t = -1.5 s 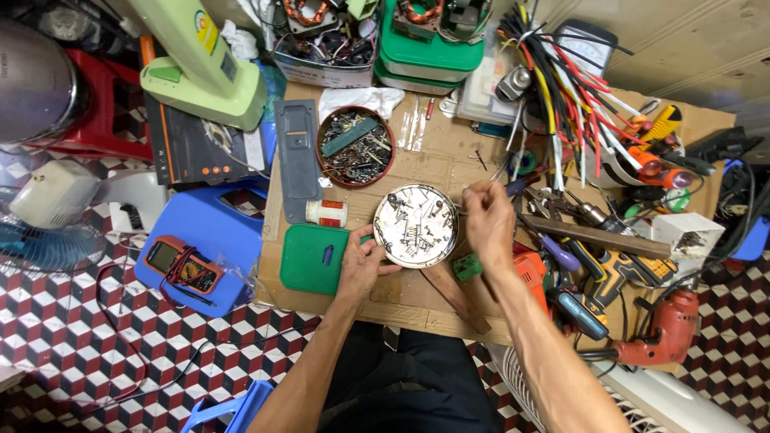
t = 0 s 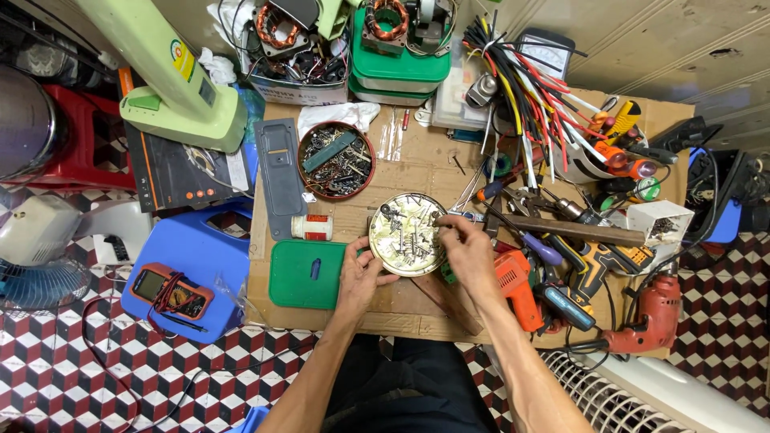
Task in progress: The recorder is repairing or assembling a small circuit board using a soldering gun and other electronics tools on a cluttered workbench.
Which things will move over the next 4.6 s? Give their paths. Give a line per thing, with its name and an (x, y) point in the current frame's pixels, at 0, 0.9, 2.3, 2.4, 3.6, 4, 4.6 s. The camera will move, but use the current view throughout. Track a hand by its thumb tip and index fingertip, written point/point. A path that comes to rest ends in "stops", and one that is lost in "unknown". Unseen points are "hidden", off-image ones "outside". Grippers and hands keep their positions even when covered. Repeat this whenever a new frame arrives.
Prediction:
round gold tin lid with red rim: (409, 235) (409, 234) (410, 237) (411, 238) (391, 234) (395, 233) (410, 242)
left hand: (380, 257)/(370, 239) (386, 259)/(377, 245) (386, 263)/(377, 247) (388, 266)/(378, 247) (365, 261)/(357, 246) (376, 265)/(364, 249) (408, 274)/(396, 260)
right hand: (443, 235)/(437, 220) (419, 226)/(423, 219) (414, 218)/(412, 217) (409, 218)/(411, 220) (446, 230)/(439, 233) (435, 243)/(437, 247) (444, 235)/(460, 231)

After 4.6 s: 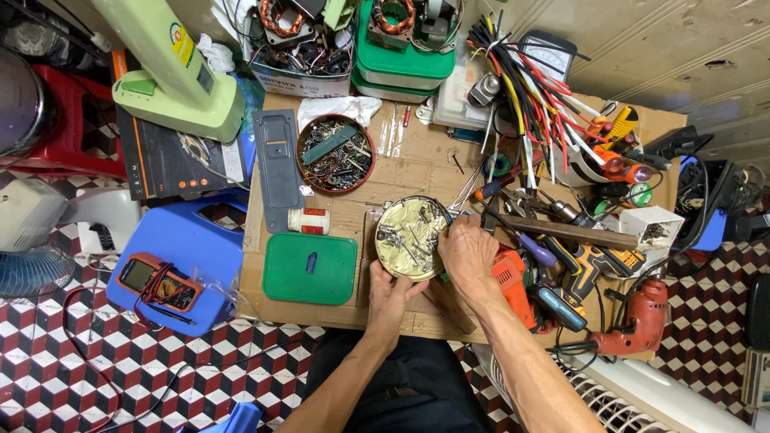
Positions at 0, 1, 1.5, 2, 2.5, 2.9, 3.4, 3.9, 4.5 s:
round gold tin lid with red rim: (413, 238) (413, 236) (487, 244) (530, 272) (555, 259) (505, 248) (461, 238) (446, 234) (442, 227)
left hand: (411, 269)/(398, 256) (407, 264)/(395, 248) (468, 274)/(459, 253) (507, 296)/(497, 278) (530, 286)/(520, 252) (489, 287)/(476, 258) (442, 271)/(430, 245) (425, 267)/(418, 241) (418, 259)/(415, 237)
right hand: (446, 232)/(462, 228) (463, 220)/(459, 223) (526, 259)/(520, 255) (622, 274)/(615, 274) (623, 269)/(621, 257) (562, 268)/(554, 253) (486, 247)/(487, 231) (454, 232)/(461, 217) (453, 225)/(457, 219)

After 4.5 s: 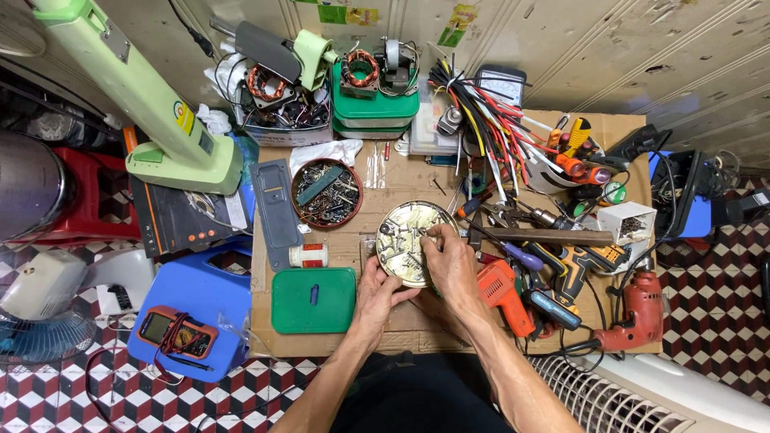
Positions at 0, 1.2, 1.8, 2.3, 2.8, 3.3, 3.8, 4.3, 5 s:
round gold tin lid with red rim: (416, 243) (406, 244) (392, 241) (372, 235) (382, 239) (341, 210) (334, 207) (339, 209) (367, 226)
left hand: (398, 275)/(394, 255) (390, 274)/(386, 254) (374, 271)/(368, 249) (355, 265)/(347, 241) (355, 270)/(351, 249) (319, 236)/(307, 225) (308, 223)/(313, 225) (315, 230)/(322, 233) (339, 242)/(331, 220)
right hand: (425, 239)/(430, 234) (433, 243)/(434, 229) (420, 247)/(418, 234) (426, 246)/(424, 238) (353, 238)/(350, 226) (395, 230)/(397, 213) (394, 233)/(395, 219) (400, 238)/(399, 227) (419, 247)/(416, 238)

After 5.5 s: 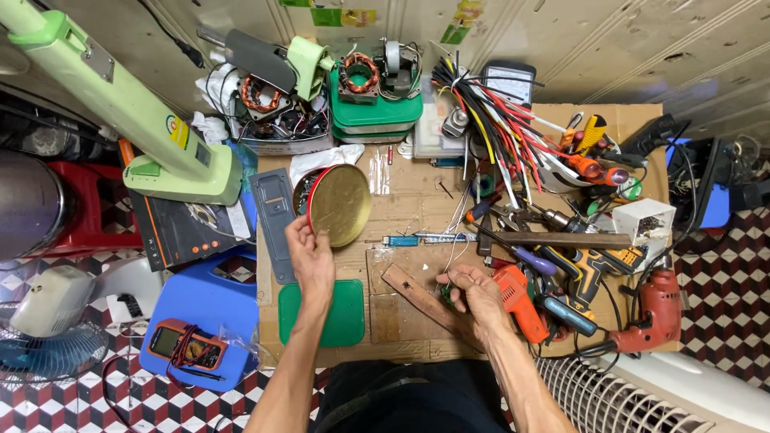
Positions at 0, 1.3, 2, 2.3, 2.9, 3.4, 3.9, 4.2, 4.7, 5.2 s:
round gold tin lid with red rim: (339, 206) (397, 186) (404, 193) stops
left hand: (324, 232)/(309, 217) (388, 226)/(392, 229) (380, 215)/(371, 206) (385, 206)/(379, 216) (413, 228)/(409, 218) (422, 262)/(416, 263) (393, 270)/(394, 273) (383, 274)/(377, 276) (350, 244)/(346, 248) (297, 208)/(300, 208)
right hand: (454, 272)/(448, 269) (453, 274)/(448, 279) (432, 222)/(429, 223) (442, 213)/(439, 215) (437, 220)/(434, 223) (461, 290)/(455, 299) (426, 266)/(421, 262) (389, 247)/(388, 249) (367, 227)/(365, 230) (380, 224)/(377, 228)

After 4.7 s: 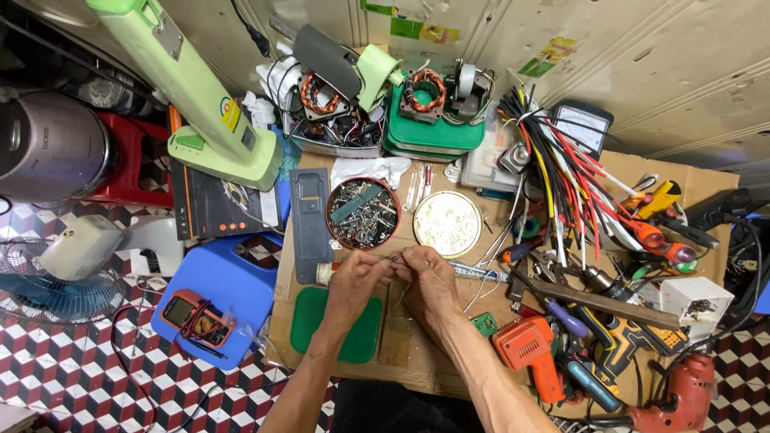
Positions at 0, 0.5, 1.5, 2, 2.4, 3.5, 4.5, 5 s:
long teal plastic arm: (351, 206) (351, 206) (366, 194) (414, 269) (436, 298) (434, 336) (431, 331) (429, 330)
short teal plastic hinge piece: (372, 191) (372, 191) (380, 187) (425, 240) (456, 267) (504, 326) (478, 350) (477, 340)
left hand: (387, 265)/(381, 267) (336, 209)/(339, 210) (358, 211)/(356, 203) (419, 277)/(408, 282) (440, 310)/(434, 305) (460, 348)/(448, 334) (443, 341)/(440, 323) (445, 337)/(440, 321)
right hand: (408, 251)/(404, 253) (420, 248)/(416, 251) (433, 294)/(426, 286) (439, 263)/(439, 245) (456, 285)/(448, 281) (483, 340)/(478, 333) (464, 372)/(465, 357) (460, 354)/(463, 341)

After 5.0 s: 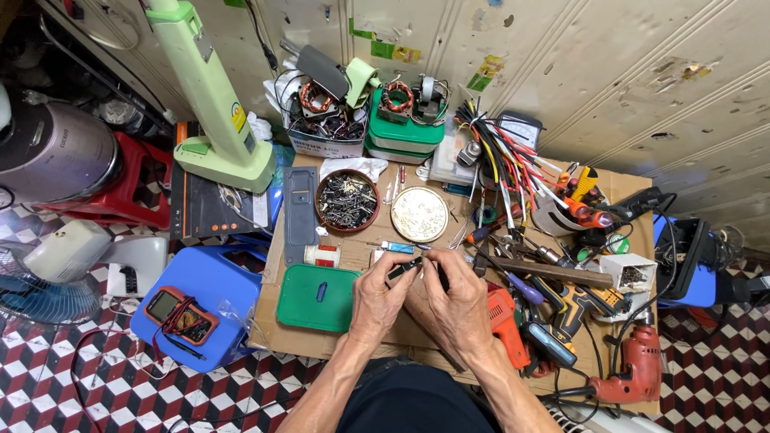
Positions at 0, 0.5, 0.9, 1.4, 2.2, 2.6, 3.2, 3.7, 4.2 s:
long teal plastic arm: (401, 269) (391, 271) (400, 264) (412, 275) (409, 278) (409, 278) (413, 283) stops
short teal plastic hinge piece: (439, 273) (437, 271) (420, 259) (438, 244) (432, 251) (430, 254) (436, 261) (435, 262) (431, 264)
left hand: (414, 271)/(409, 258) (406, 269)/(400, 261) (410, 268)/(406, 261) (421, 269)/(429, 260) (416, 271)/(425, 259) (414, 276)/(424, 264) (419, 280)/(429, 268) (420, 284)/(430, 270) (416, 284)/(424, 270)
right hand: (423, 266)/(425, 256) (420, 265)/(421, 254) (424, 269)/(418, 245) (449, 227)/(445, 212) (443, 234)/(436, 223) (440, 235)/(432, 226) (446, 241)/(439, 231) (444, 244)/(437, 234) (433, 245)/(425, 237)

